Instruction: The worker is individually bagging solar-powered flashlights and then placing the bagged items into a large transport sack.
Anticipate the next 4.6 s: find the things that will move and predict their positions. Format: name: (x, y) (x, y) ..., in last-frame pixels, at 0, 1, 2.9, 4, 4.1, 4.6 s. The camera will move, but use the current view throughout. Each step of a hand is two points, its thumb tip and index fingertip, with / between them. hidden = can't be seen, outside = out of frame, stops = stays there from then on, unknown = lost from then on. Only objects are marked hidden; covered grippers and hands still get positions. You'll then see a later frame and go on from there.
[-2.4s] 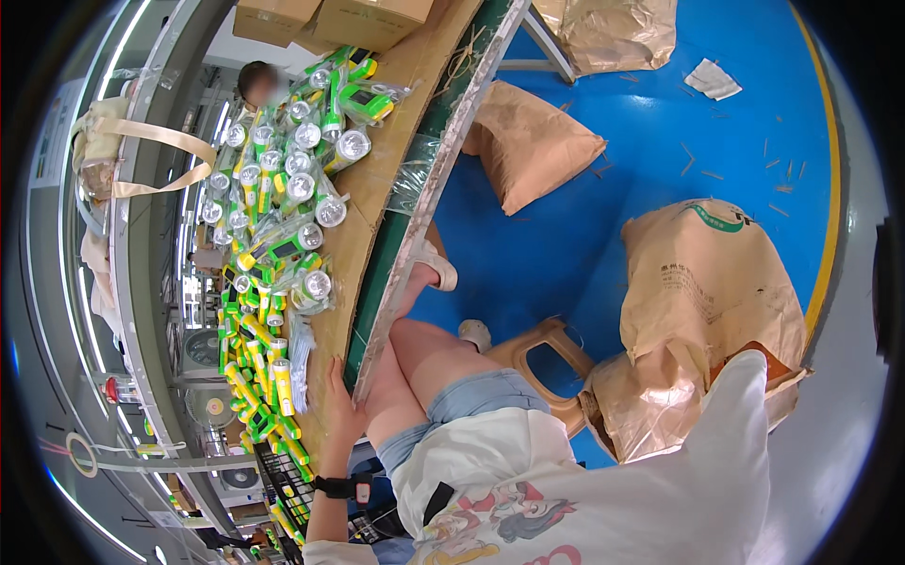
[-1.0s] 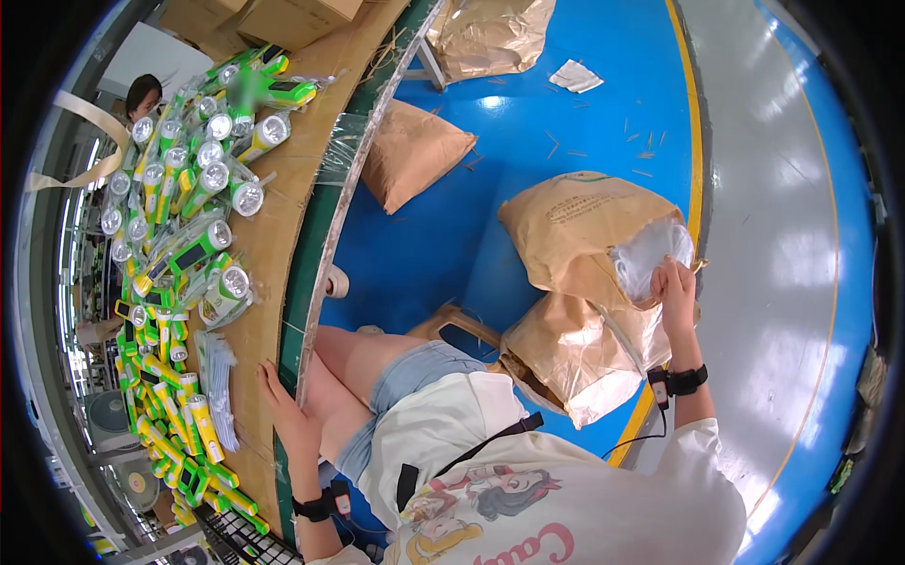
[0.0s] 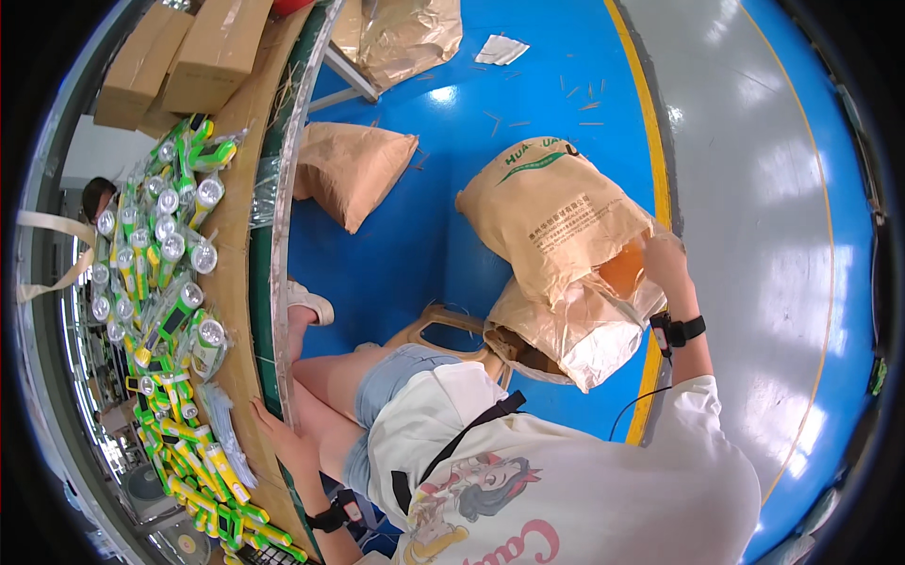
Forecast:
brown paper sack with green logo: (559, 219) (550, 220) (550, 216) (531, 209) (525, 205) (479, 198)
clear plastic bag of white cords: hidden hidden (611, 265) (579, 251) (573, 234) (501, 209)
left hand: (292, 428)/(254, 397) (296, 419)/(247, 398) (292, 401)/(246, 372) (424, 359)/(432, 314) (424, 339)/(426, 289) (467, 307)/(480, 259)
right hand: (640, 239)/(646, 250) (561, 248)/(567, 235) (612, 249)/(617, 250) (579, 259)/(596, 262) (563, 229)/(582, 233) (462, 207)/(478, 214)

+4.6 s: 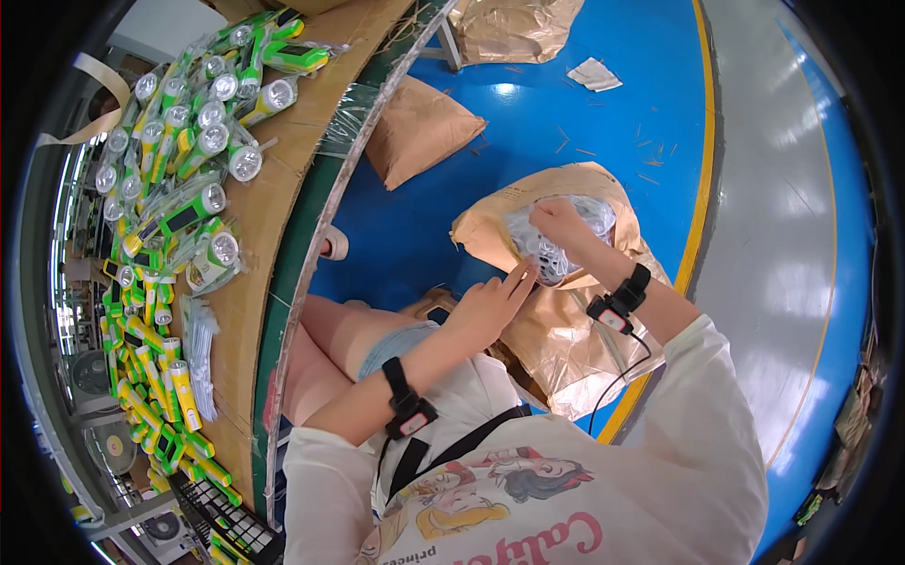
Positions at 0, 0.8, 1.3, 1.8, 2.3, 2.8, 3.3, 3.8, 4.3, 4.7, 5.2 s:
brown paper sack with green logo: (544, 215) (527, 214) (522, 208) (518, 214) (513, 237) stops
clear plastic bag of white cords: (563, 234) (580, 261) (568, 230) (571, 254) (545, 287) (475, 330) (465, 388) (484, 371) (469, 353) (455, 344) (457, 347)
left hand: (498, 315)/(530, 275) (534, 294)/(537, 282) (523, 270)/(503, 220) (534, 270)/(540, 231) (534, 249)/(525, 221) (430, 345)/(376, 320) (471, 364)/(453, 342) (474, 364)/(460, 330) (456, 356)/(428, 316) (416, 357)/(361, 320) (400, 370)/(370, 326)
right hand: (528, 217)/(541, 231) (555, 263)/(573, 276) (545, 217)/(550, 229) (519, 269)/(526, 284) (509, 237)/(520, 266) (448, 322)/(475, 336) (468, 300)/(458, 303) (460, 331)/(458, 319) (426, 313)/(422, 302) (438, 314)/(433, 303) (446, 330)/(442, 318)

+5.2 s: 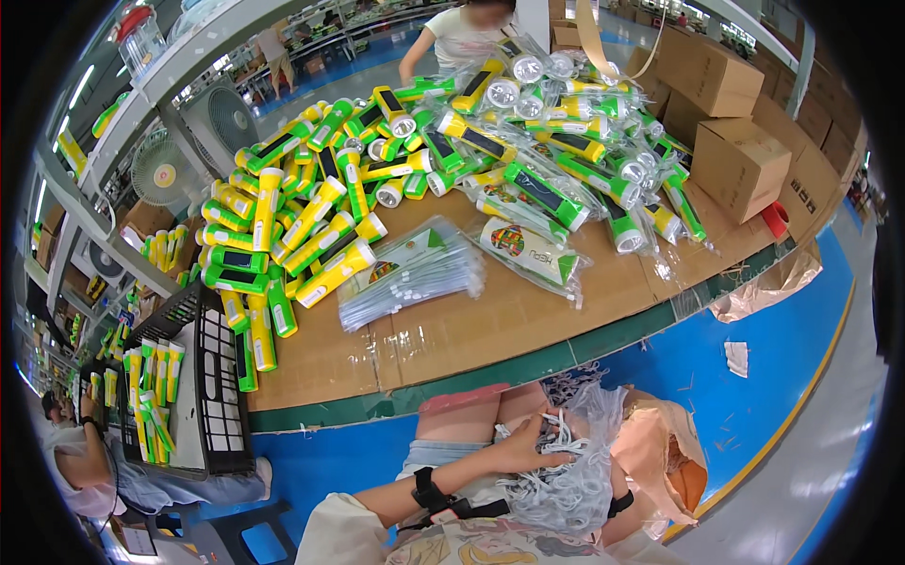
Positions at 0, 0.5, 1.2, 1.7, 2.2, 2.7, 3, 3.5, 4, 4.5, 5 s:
clear plastic bag of white cords: (566, 466) (563, 470) (502, 324) (450, 306) (435, 288) stops
small bunch of white cords: hidden hidden hidden hidden (503, 437) (511, 446) (504, 295) hidden hidden hidden hidden
left hand: (567, 460)/(554, 409) (561, 459)/(547, 409) (458, 250)/(428, 202) (387, 254)/(371, 239) (452, 458)/(465, 426) (471, 460)/(473, 435) (455, 443)/(456, 422) (405, 450)/(395, 436) (414, 489)/(382, 475) (449, 560)/(450, 560) (573, 558)/(574, 553)
right hand: (578, 452)/(577, 441) (575, 451)/(573, 440) (487, 297)/(481, 281) (531, 205)/(523, 195) (519, 454)/(527, 418) (534, 456)/(528, 446) (521, 322)/(513, 307) (490, 413)/(454, 388) (402, 392)/(383, 386) (374, 487)/(364, 485) (282, 560)/(287, 559)

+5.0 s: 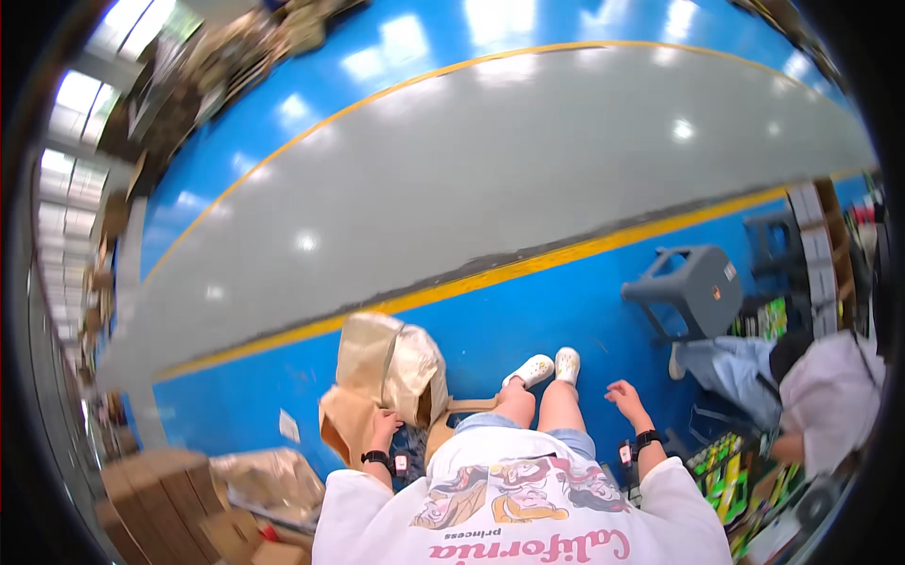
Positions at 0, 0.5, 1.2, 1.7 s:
left hand: (396, 413)/(396, 411) (466, 456)/(466, 455) (430, 404)/(435, 403) (370, 342)/(375, 340)
right hand: (611, 391)/(608, 389) (615, 289)/(613, 290) (383, 213)/(381, 214) (293, 221)/(295, 221)

